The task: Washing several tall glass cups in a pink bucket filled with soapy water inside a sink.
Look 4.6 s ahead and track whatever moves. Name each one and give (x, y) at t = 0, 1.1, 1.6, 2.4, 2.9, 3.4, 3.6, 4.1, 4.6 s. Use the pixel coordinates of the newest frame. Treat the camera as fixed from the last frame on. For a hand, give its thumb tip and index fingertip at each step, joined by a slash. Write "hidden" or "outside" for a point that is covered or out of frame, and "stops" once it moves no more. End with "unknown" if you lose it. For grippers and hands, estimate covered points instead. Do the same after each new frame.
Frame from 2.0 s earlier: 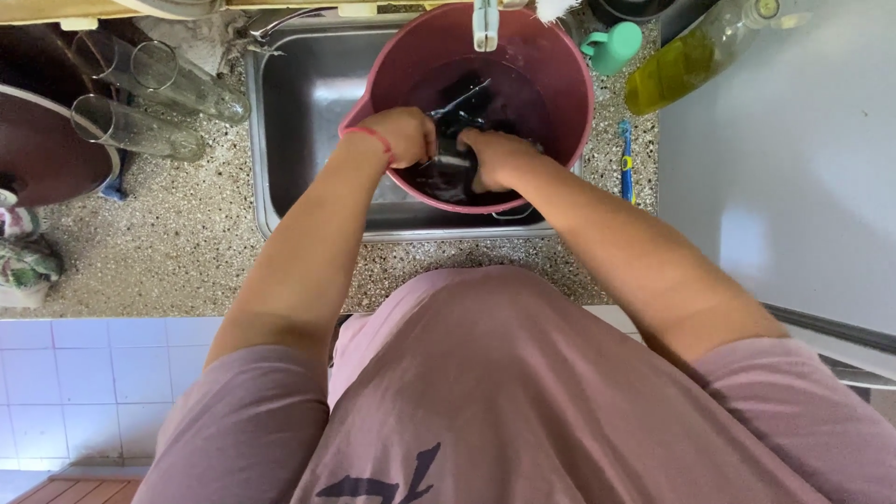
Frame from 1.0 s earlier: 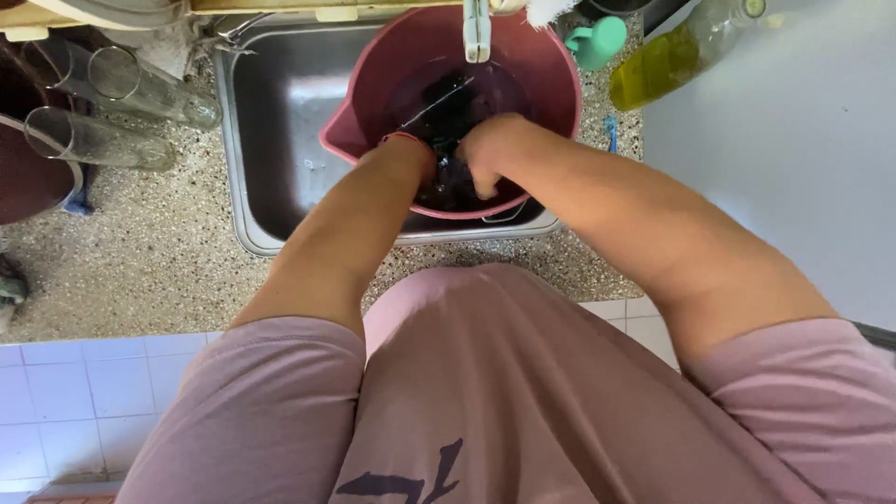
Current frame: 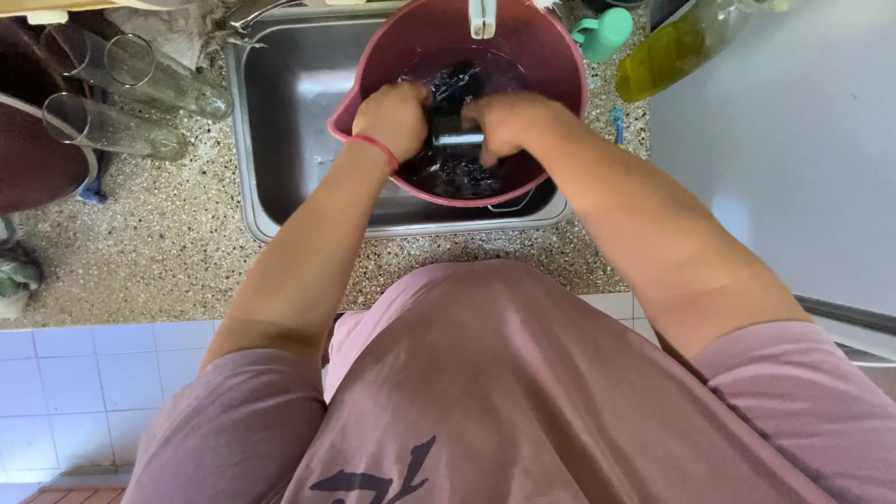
tall clear drinking glass: (459, 136) (469, 145) (484, 125) (474, 127) (478, 128) stops
left hand: (408, 114)/(430, 115) (422, 139)/(427, 136) (426, 107)/(439, 103) (446, 79)/(451, 85) (459, 102)/(462, 54) (451, 70)/(454, 84) (460, 91)/(461, 69) (464, 89)/(464, 73) (455, 75)/(470, 65)
right hand: (491, 168)/(467, 132) (506, 184)/(499, 160) (483, 134)/(467, 127) (450, 147)/(454, 110) (458, 142)/(457, 107) (460, 146)/(458, 110) (459, 146)/(457, 106) stops

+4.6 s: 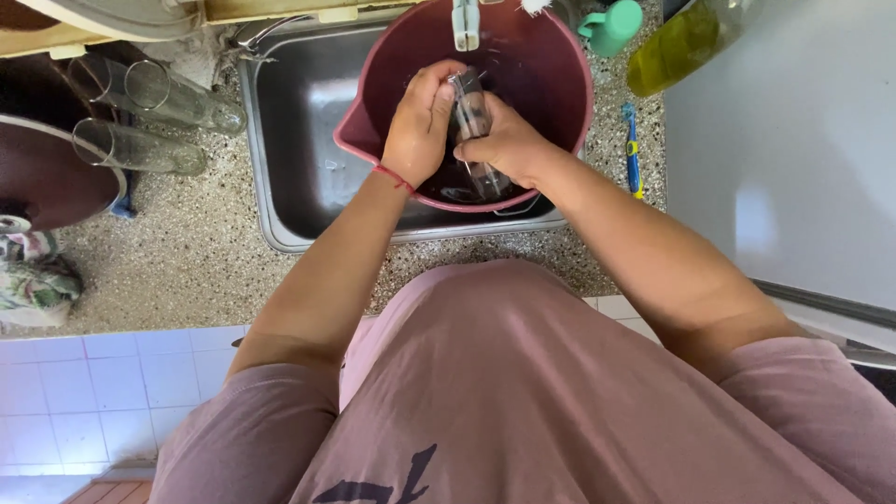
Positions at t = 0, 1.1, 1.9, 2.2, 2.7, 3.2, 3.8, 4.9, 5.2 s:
tall clear drinking glass: (479, 134) (477, 132) (476, 133) (480, 129) (467, 147) (455, 163) (455, 164) (471, 142) (473, 115)
left hand: (447, 84)/(463, 71) (452, 89)/(457, 69) (444, 80)/(454, 90) (457, 98)/(462, 56) (447, 157)/(463, 142) (431, 140)/(418, 137) (432, 147)/(430, 150) (400, 165)/(399, 184) (426, 118)/(432, 90)
right hand: (457, 154)/(455, 107) (460, 149)/(455, 112) (460, 151)/(453, 114) (464, 142)/(459, 110) (476, 176)/(467, 122) (493, 184)/(464, 151) (499, 175)/(461, 157) (490, 170)/(484, 134) (469, 144)/(449, 99)

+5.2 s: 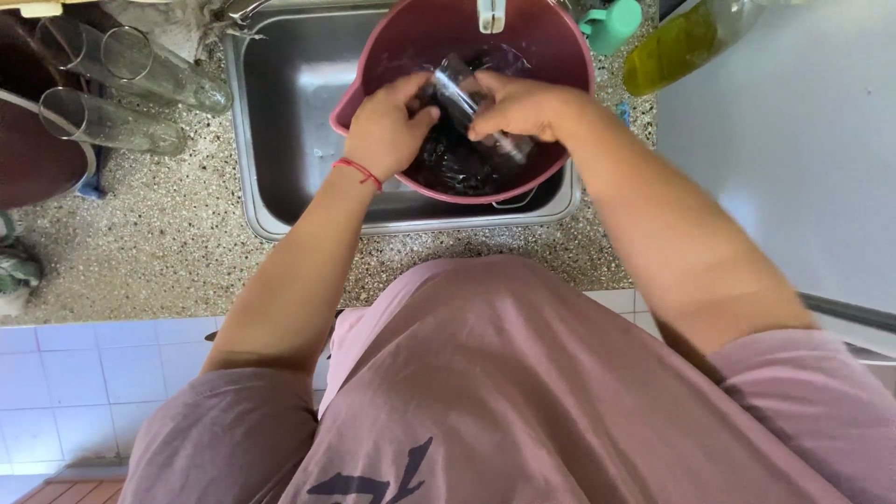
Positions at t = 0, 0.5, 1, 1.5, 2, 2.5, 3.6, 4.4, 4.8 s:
tall clear drinking glass: (480, 111) (475, 120) (477, 121) (480, 121) (478, 126) (481, 122) (481, 125) stops
left hand: (432, 111)/(439, 82) (449, 76)/(451, 59) (459, 88)/(458, 49) (454, 78)/(463, 53) (449, 66)/(452, 75) (460, 94)/(457, 56) (439, 68)/(455, 67) (444, 68)/(463, 69) (464, 89)/(446, 98)
right hand: (476, 140)/(455, 93) (458, 132)/(453, 84) (461, 135)/(454, 90) (462, 138)/(457, 88) (462, 136)/(447, 105) (467, 132)/(449, 105) (464, 138)/(451, 103) (463, 143)/(455, 102) (459, 145)/(455, 108)

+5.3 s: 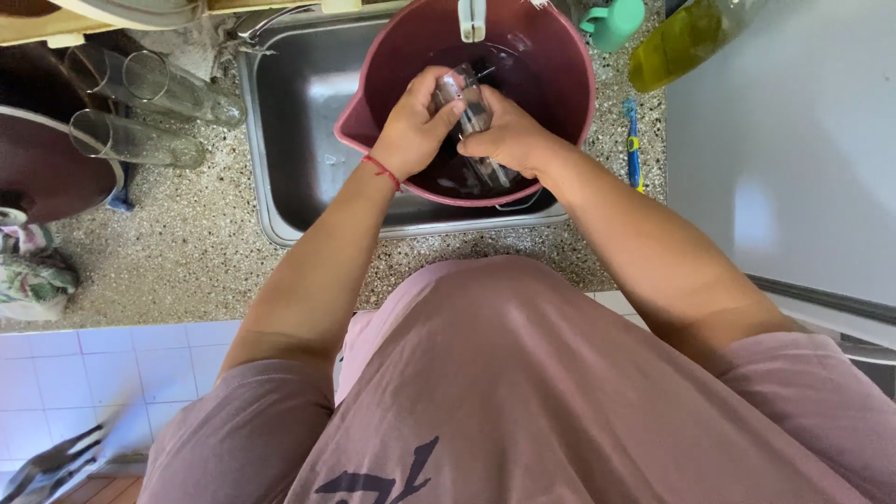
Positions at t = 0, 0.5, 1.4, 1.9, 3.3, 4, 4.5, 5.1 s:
tall clear drinking glass: (476, 127) (458, 151) (456, 157) (461, 152) (481, 117) (473, 112) (455, 95) (466, 96)
left hand: (460, 104)/(460, 86) (426, 124)/(426, 128) (434, 146)/(422, 139) (438, 163)/(436, 157) (435, 71)/(452, 67) (448, 38)/(448, 48) (426, 50)/(449, 37) (466, 69)/(429, 50)
right hand: (462, 146)/(454, 105) (485, 180)/(460, 137) (482, 176)/(458, 150) (483, 162)/(468, 155) (471, 108)/(466, 127) (465, 106)/(452, 126) (481, 130)/(453, 127) (481, 136)/(461, 127)

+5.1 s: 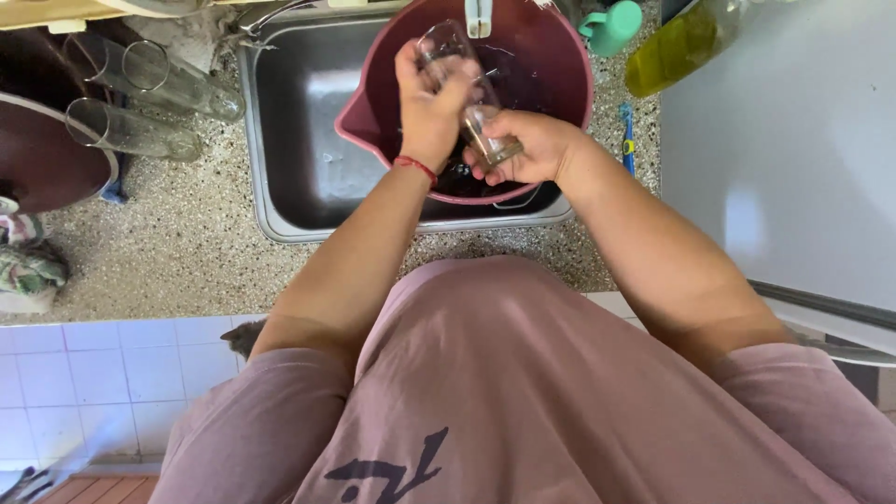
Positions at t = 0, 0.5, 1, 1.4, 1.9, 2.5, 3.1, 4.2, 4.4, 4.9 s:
tall clear drinking glass: (469, 95) (469, 92) (470, 85) (468, 92) (476, 157) (502, 145) (472, 99) (469, 108) (467, 92) (459, 119)
left hand: (470, 69)/(434, 50) (469, 76)/(445, 21) (453, 56)/(447, 34) (444, 80)/(447, 47) (450, 186)/(445, 166) (469, 165)/(445, 161) (454, 119)/(455, 56) (449, 51)/(446, 55) (461, 84)/(435, 35) (436, 72)/(446, 96)
right hand: (483, 135)/(463, 127) (464, 148)/(467, 107) (461, 144)/(472, 108) (468, 150)/(472, 116) (513, 178)/(485, 156) (542, 130)/(499, 122) (511, 141)/(488, 90) (479, 155)/(489, 101) (479, 150)/(482, 114) (483, 155)/(480, 109)

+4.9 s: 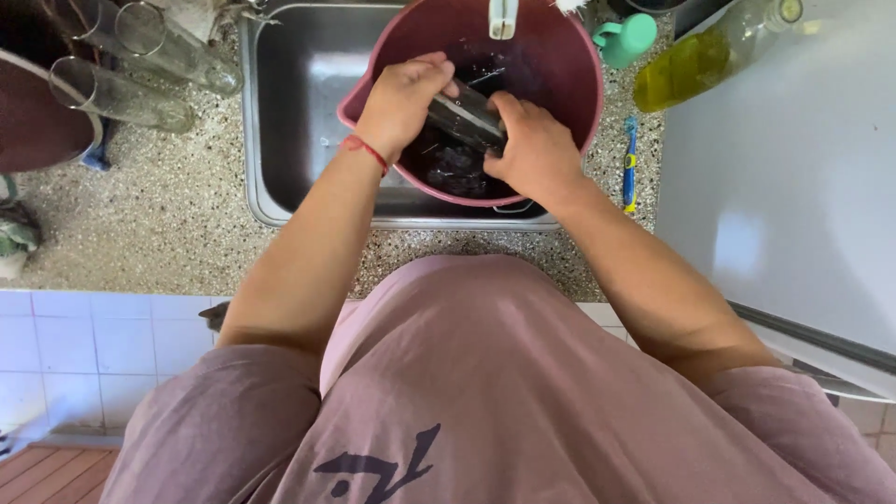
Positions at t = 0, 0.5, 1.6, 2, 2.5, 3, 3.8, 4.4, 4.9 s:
tall clear drinking glass: (469, 118) (487, 108) (492, 132) (498, 130) (504, 136) (445, 152) (295, 233) (289, 260) (298, 225)
left hand: (450, 68)/(458, 93) (443, 79)/(450, 79) (466, 69)/(460, 92) (488, 63)/(455, 86) (461, 134)/(454, 123) (471, 208)/(416, 101) (242, 265)/(254, 158) (248, 308)/(257, 205) (302, 296)/(302, 153)
right hand: (489, 157)/(491, 110) (494, 150)/(475, 118) (488, 125)/(477, 116) (484, 150)/(479, 97) (521, 150)/(463, 130) (436, 220)/(465, 110) (324, 307)/(352, 221) (302, 324)/(341, 237) (289, 311)/(338, 225)

